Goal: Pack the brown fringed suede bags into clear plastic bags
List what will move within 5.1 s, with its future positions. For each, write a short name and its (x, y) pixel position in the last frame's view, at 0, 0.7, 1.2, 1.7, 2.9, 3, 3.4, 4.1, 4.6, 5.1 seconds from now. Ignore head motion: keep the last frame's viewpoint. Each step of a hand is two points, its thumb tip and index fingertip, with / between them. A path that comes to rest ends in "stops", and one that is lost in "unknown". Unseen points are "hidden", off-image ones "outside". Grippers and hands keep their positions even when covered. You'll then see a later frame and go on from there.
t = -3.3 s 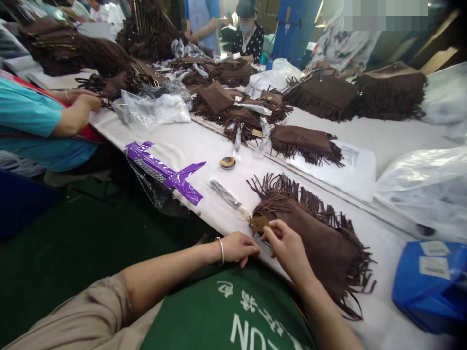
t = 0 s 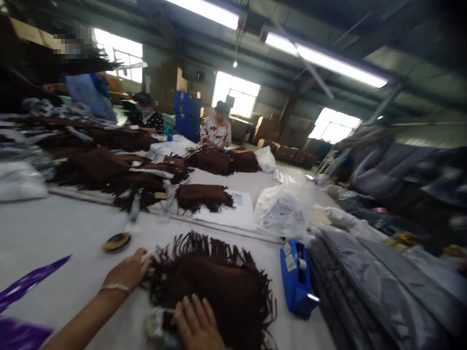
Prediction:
brown fringed suede bag: (213, 292) (217, 296) (219, 286) (219, 297) (231, 309) (225, 302) (227, 301) (222, 296) (225, 296) (216, 298)
left hand: (145, 259)/(145, 252) (173, 264)/(179, 251) (194, 285)/(204, 268) unknown
right hand: (178, 349)/(175, 314) outside/(177, 317) outside/(181, 312) (187, 336)/(178, 311) outside/(185, 338) (213, 335)/(205, 314) (258, 261)/(254, 250) outside (296, 293)/(270, 271) (227, 302)/(233, 276)

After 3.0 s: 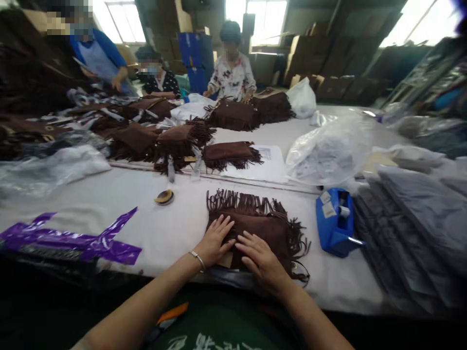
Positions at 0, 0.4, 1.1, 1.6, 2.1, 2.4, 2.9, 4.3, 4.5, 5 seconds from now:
brown fringed suede bag: (255, 238) (257, 238) (252, 234) (255, 234) (246, 235) (247, 237) (245, 235) (243, 237) (247, 230) (247, 230)
left hand: (236, 242)/(236, 224) (238, 241)/(241, 222) (256, 258)/(279, 251) (252, 259)/(278, 253) (265, 262)/(270, 270) (211, 214)/(214, 221) (221, 192)/(226, 203) (169, 193)/(169, 197) (169, 196)/(169, 198) (181, 186)/(177, 188)
right hand: (246, 259)/(237, 244) (287, 207)/(283, 198) (315, 278)/(284, 275) (331, 235)/(301, 217) (256, 238)/(261, 220) (304, 241)/(290, 230) (269, 199)/(263, 207) (237, 247)/(231, 228) (237, 235)/(232, 226) (238, 232)/(233, 225)

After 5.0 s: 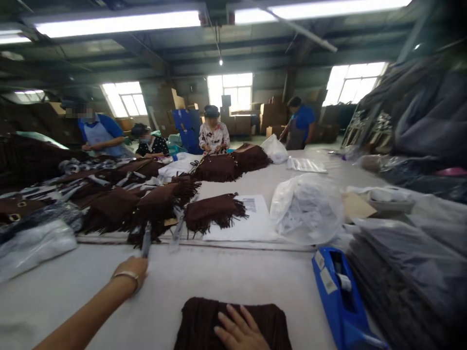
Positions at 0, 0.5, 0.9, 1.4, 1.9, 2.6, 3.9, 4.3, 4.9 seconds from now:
brown fringed suede bag: (232, 331) (232, 331) (232, 331) (232, 331) (232, 331) (232, 331) (232, 331) (232, 331) outside
clear plastic bag: hidden (239, 218) (238, 221) (254, 261) (274, 269) (236, 248) (225, 282) (226, 305) outside
left hand: (151, 270)/(146, 273) (230, 239)/(231, 239) (226, 231)/(224, 234) (240, 278)/(239, 279) (248, 255)/(250, 256) (174, 271)/(184, 249) (179, 302)/(181, 311) outside outside
right hand: (220, 344)/(213, 330) outside/(217, 326) (219, 349)/(214, 328) (246, 279)/(245, 288) (243, 307)/(242, 300) (300, 289)/(299, 272) (270, 321)/(265, 328) (277, 334)/(278, 331) outside

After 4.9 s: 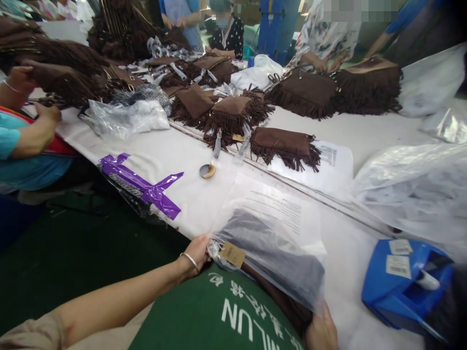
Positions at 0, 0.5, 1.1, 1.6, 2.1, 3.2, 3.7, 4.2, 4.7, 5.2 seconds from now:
brown fringed suede bag: (271, 264) (270, 268) (289, 235) (289, 223) (288, 214) (277, 215) (277, 211) (280, 208) (278, 204) (277, 204)
clear plastic bag: (271, 248) (269, 252) (289, 230) (287, 222) (286, 213) (274, 219) (277, 217) (279, 220) (278, 232) (273, 222)
left hand: (218, 235)/(222, 237) (214, 254)/(214, 262) (235, 235)/(232, 244) (240, 222)/(242, 206) (232, 228)/(242, 222) (306, 273)/(315, 269) (312, 260)/(305, 258) (311, 261)/(313, 256) (300, 261)/(284, 252) (220, 210)/(238, 204)

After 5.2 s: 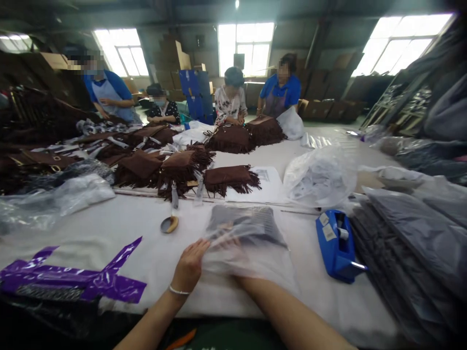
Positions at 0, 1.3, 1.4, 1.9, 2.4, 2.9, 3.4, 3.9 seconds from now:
brown fringed suede bag: (244, 228) (233, 226) (240, 228) stops
clear plastic bag: (247, 246) (238, 228) (243, 255) stops
small translucent packet: hidden hidden hidden hidden (316, 202) (254, 268) (270, 283) (241, 344)
right hand: (223, 255)/(213, 242) (268, 224)/(263, 217) (293, 204)/(289, 197) (320, 176)/(319, 181) (314, 196)/(310, 198) (261, 267)/(261, 276) (265, 270)/(263, 275) (227, 305)/(229, 313)

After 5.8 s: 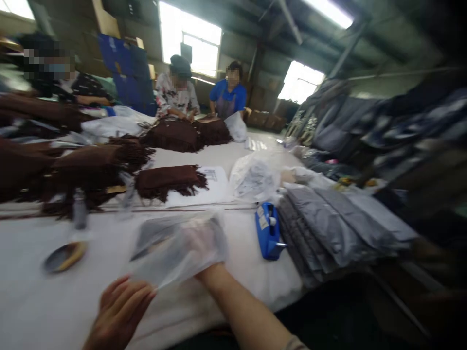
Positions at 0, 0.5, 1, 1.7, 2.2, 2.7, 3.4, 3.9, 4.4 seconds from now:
brown fringed suede bag: (181, 243) (181, 243) (181, 243) (181, 243) (181, 243) (195, 273) (184, 266) (186, 265) (193, 270)
clear plastic bag: (181, 255) (183, 260) (185, 265) (185, 279) (188, 259) (194, 276) (186, 269) (187, 268) (194, 273)
strip of clear tape: hidden hidden hidden hidden hidden hidden hidden (281, 239) (287, 257)

